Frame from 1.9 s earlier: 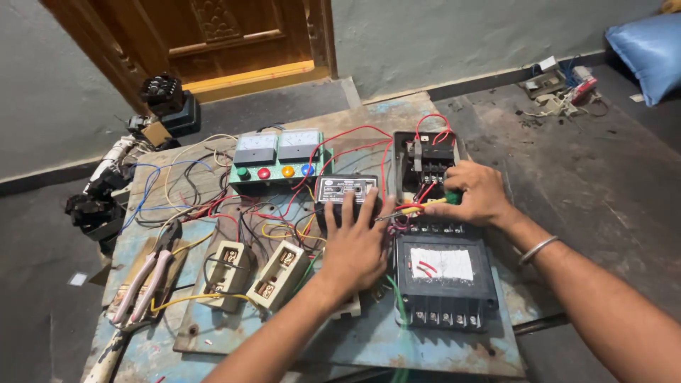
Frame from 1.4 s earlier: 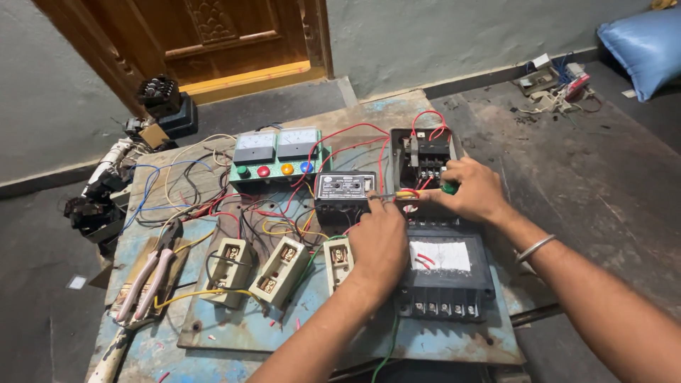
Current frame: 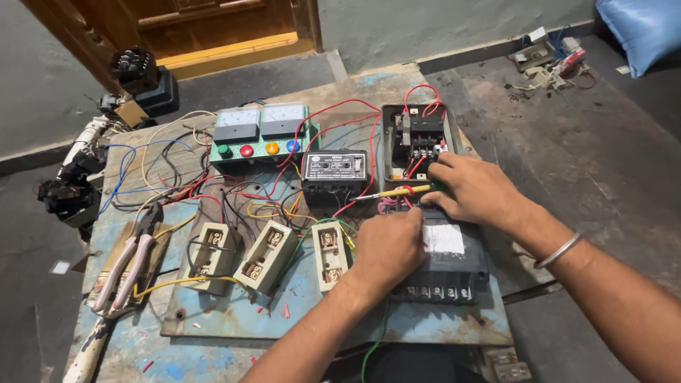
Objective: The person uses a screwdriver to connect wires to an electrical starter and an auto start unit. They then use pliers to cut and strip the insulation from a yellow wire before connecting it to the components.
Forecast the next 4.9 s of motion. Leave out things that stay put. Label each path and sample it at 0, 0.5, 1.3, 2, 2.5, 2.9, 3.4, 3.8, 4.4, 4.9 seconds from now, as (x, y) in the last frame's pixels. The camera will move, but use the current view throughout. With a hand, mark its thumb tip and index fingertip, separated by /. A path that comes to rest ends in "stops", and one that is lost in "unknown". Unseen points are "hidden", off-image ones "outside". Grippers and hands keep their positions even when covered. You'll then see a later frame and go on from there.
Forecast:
yellow-shafted screwdriver with green handle: (410, 190) (410, 188) (410, 184) (413, 187) (415, 183) stops
red wire with coiled section: (406, 193) (416, 162) (402, 182) (403, 188) (406, 183) (402, 177) (413, 176) (410, 177) (405, 179) (405, 181)
left hand: (417, 233)/(412, 228) (410, 195)/(411, 183) (373, 181)/(375, 169) (382, 206)/(381, 197) (384, 202)/(383, 191) (393, 213)/(389, 207) (425, 193)/(410, 200) (434, 179)/(421, 183) (393, 157)/(381, 161) (381, 201)/(388, 167)
right hand: (425, 200)/(433, 174) (427, 191)/(423, 178) (409, 193)/(430, 175) (411, 197)/(438, 180) (411, 196)/(438, 179) (408, 188)/(433, 176) (421, 193)/(431, 174) (423, 183)/(432, 175) (409, 194)/(435, 176) (409, 193)/(434, 177)

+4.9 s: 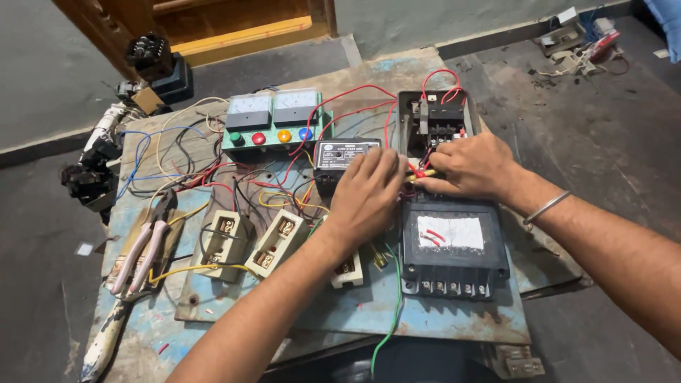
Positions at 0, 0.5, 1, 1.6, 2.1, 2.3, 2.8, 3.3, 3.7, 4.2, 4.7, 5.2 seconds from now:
left hand: (392, 193)/(400, 158) (396, 192)/(393, 175) (397, 188)/(401, 164) (394, 192)/(394, 187) (392, 194)/(395, 185) (397, 193)/(408, 176) (396, 200)/(404, 192) (394, 195)/(405, 188) (423, 191)/(427, 186) (424, 168)/(421, 165) (415, 144)/(410, 152) (407, 159)/(395, 163)

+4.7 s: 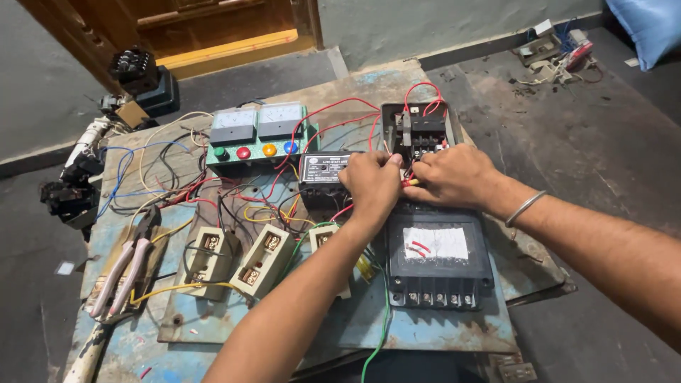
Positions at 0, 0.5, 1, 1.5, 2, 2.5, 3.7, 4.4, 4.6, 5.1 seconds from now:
left hand: (399, 155)/(395, 163) (391, 171)/(380, 174) (389, 200)/(389, 178) (387, 208)/(385, 201) (382, 209)/(383, 194) (389, 196)/(390, 186) (376, 203)/(380, 192) (390, 193)/(384, 190) (391, 194)/(383, 191) (390, 197)/(385, 196)

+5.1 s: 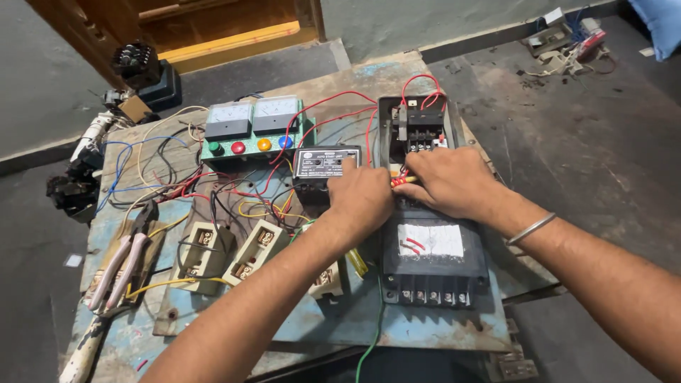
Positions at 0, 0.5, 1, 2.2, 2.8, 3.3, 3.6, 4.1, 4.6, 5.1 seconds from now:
left hand: (384, 193)/(380, 191) (385, 198)/(378, 193) (391, 178)/(371, 170) (376, 198)/(372, 190) (386, 203)/(384, 193) (379, 190)/(373, 184) (388, 184)/(381, 183) (397, 188)/(384, 186) (391, 196)/(382, 191) (394, 175)/(379, 179)
right hand: (397, 189)/(420, 170) (399, 192)/(420, 172) (400, 192)/(419, 168) (396, 187)/(417, 169) (403, 190)/(418, 169) (406, 186)/(416, 169) stops

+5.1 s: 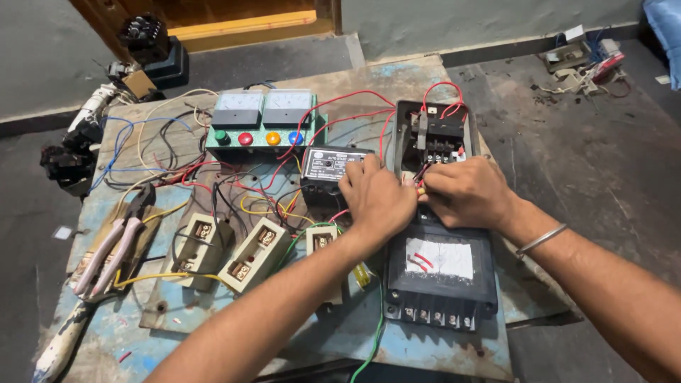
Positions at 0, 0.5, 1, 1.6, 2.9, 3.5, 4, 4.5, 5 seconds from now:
yellow-shafted screwdriver with green handle: (421, 190) (425, 191) (425, 192) (425, 193) (538, 194) (527, 202) (434, 186) (422, 194) (455, 168)
red wire with coiled section: (420, 188) (422, 187) (419, 186) (416, 196) (423, 180) (427, 203) (422, 207) (417, 206) (430, 197)
left hand: (410, 184)/(393, 186) (417, 185)/(397, 192) (414, 190)/(396, 190) (405, 212)/(399, 197) (402, 212)/(419, 204) (417, 202)/(421, 196) (405, 208)/(417, 202) (395, 212)/(409, 203) (412, 201)/(414, 191)
right hand: (425, 199)/(438, 190) (423, 203)/(433, 189) (422, 205)/(437, 194) (424, 205)/(441, 188) (550, 208)/(558, 201) (515, 230)/(521, 224) (434, 214)/(431, 198) (424, 214)/(426, 198) (442, 199)/(442, 191)

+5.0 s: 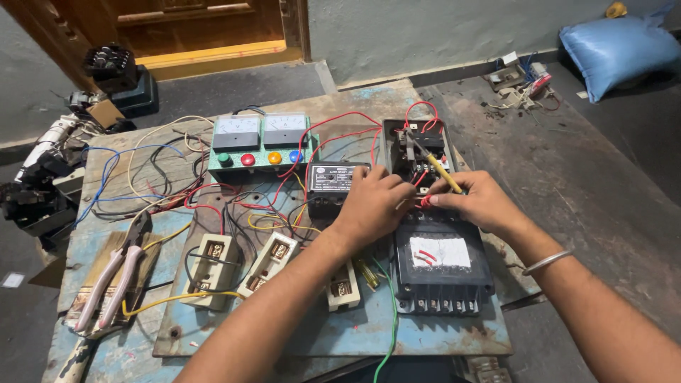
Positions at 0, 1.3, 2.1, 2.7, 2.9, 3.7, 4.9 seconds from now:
yellow-shafted screwdriver with green handle: (443, 173) (433, 175) (425, 181) (426, 185) (426, 185) (424, 202) (435, 203)
red wire with coiled section: (425, 201) (421, 210) (421, 208) (419, 210) (418, 209) (411, 215) (415, 199)
left hand: (410, 206)/(411, 196) (414, 202)/(414, 197) (412, 211)/(418, 207) (413, 201)/(416, 191) (413, 200)/(418, 190) (421, 218)/(427, 205) (425, 212)/(413, 208)

